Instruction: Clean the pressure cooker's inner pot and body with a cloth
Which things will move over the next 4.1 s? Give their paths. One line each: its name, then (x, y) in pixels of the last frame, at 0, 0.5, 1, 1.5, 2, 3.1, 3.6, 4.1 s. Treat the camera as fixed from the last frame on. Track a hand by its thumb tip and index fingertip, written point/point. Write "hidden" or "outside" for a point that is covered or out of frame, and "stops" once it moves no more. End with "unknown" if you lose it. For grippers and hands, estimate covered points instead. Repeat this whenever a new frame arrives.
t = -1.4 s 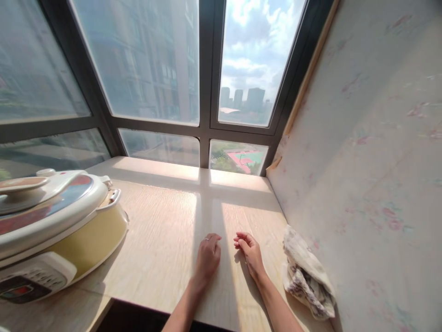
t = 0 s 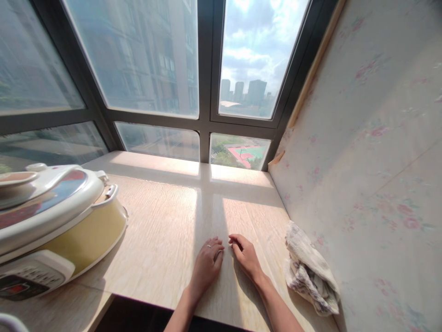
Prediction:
yellow and white pressure cooker body: (61, 248) (61, 248) (61, 248) (61, 248) (61, 248) (55, 254) (77, 259) (180, 240)
round cooker lid with handle: (36, 196) (36, 196) (36, 196) (36, 196) (36, 196) (38, 206) (56, 209) (176, 195)
left hand: (220, 251)/(226, 249) (220, 251)/(227, 250) (220, 251)/(227, 250) (220, 252)/(227, 250) (171, 261)/(180, 254) outside unknown
right hand: (233, 244)/(227, 239) (233, 245)/(227, 239) (233, 245)/(227, 239) (233, 241)/(231, 237) (230, 242)/(231, 235) (106, 191)/(110, 199) (131, 200)/(133, 207) (218, 197)/(224, 211)

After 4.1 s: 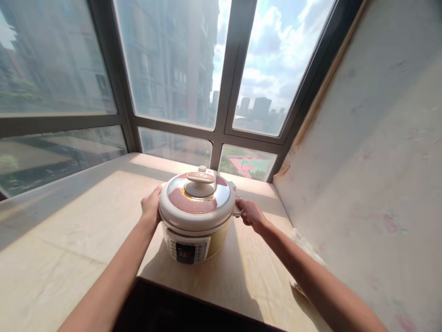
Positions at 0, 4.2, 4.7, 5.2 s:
yellow and white pressure cooker body: (197, 235) hidden hidden (223, 241)
round cooker lid with handle: (199, 194) (227, 199) stops
right hand: (234, 199)/(239, 211) (221, 186)/(216, 177) stops

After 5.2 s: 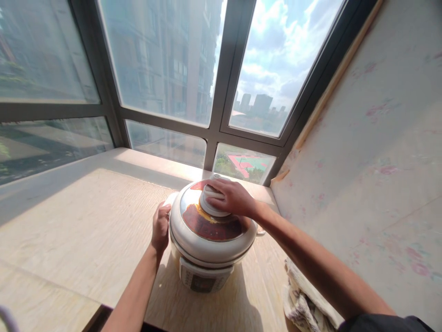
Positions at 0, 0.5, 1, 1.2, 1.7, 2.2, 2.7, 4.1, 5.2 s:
yellow and white pressure cooker body: (209, 261) (209, 259) (209, 259) (208, 259) (209, 258) (209, 259) (208, 259) (208, 257) (205, 250)
round cooker lid with handle: (214, 214) (213, 213) (213, 214) (212, 214) (213, 213) (213, 213) (214, 213) (212, 212) (242, 162)
left hand: (172, 203)/(175, 205) (172, 204)/(174, 204) (171, 205)/(174, 207) (172, 205)/(172, 209) (172, 205)/(172, 215) (172, 205)/(173, 210) (171, 205)/(173, 210) (168, 207)/(167, 217) (164, 209)/(170, 215)
right hand: (207, 199)/(203, 186) (206, 198)/(201, 186) (206, 199)/(202, 187) (206, 199)/(202, 187) (206, 199)/(202, 187) (206, 199)/(202, 186) (209, 200)/(200, 190) (203, 193)/(206, 187) (246, 140)/(247, 143)

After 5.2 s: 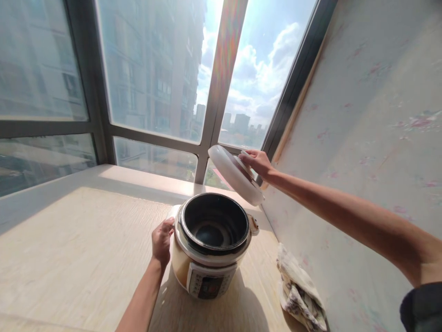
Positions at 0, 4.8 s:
yellow and white pressure cooker body: (211, 255) (186, 253)
round cooker lid with handle: (236, 173) (244, 212)
black inner pot: (215, 224) (175, 224)
left hand: (172, 219)/(174, 226) (117, 220)/(120, 222)
right hand: (239, 157)/(239, 159) (212, 205)/(206, 207)

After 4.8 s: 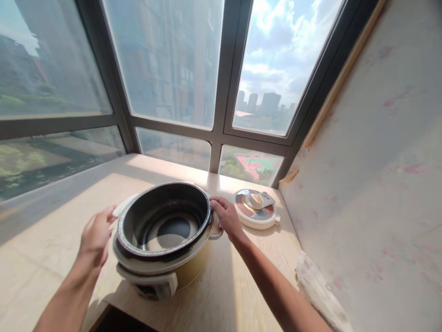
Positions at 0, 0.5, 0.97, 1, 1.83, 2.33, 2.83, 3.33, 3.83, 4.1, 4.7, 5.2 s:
black inner pot: (167, 219) (166, 222) (162, 215) (162, 212) (321, 252) (281, 305) (261, 292) (258, 292) (256, 290) (254, 288) (256, 291) (255, 295)
stained white cloth: (320, 291) (320, 291) (320, 291) (320, 291) (320, 291) (320, 291) (320, 291) (320, 291) (320, 291) (319, 292) (323, 302) (290, 288)
right hand: (211, 201)/(206, 201) (205, 203)/(205, 206) (210, 194)/(208, 190) (211, 193)/(208, 189) (396, 274)/(393, 236) (331, 320)/(330, 281) (301, 312)/(308, 276) (296, 307)/(302, 272) (331, 304)/(329, 282) (300, 299)/(309, 276) (316, 286)/(317, 277) (295, 273)/(286, 252)

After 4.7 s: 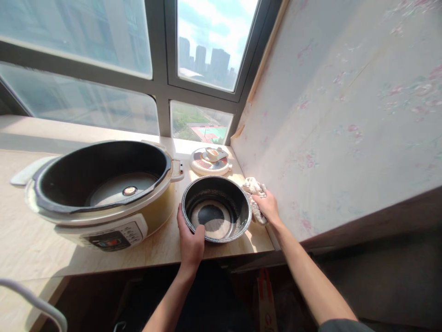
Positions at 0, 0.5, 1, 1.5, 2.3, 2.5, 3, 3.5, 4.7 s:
stained white cloth: (256, 198) (237, 187) (214, 219) (222, 218) (218, 223) (225, 224) (226, 222) (231, 188) (237, 197)
left hand: (201, 223)/(182, 203) (200, 224)/(184, 204) (190, 219)/(186, 204) (197, 222)/(184, 201) (199, 220)/(186, 201) (198, 221)/(186, 201) (197, 218)/(187, 201) stops
right hand: (253, 196)/(254, 192) (240, 186)/(235, 178) (202, 211)/(194, 209) (223, 217)/(217, 216) (204, 227)/(196, 222) (220, 231)/(207, 228) (214, 225)/(202, 218) (237, 189)/(224, 185) (239, 193)/(230, 188)

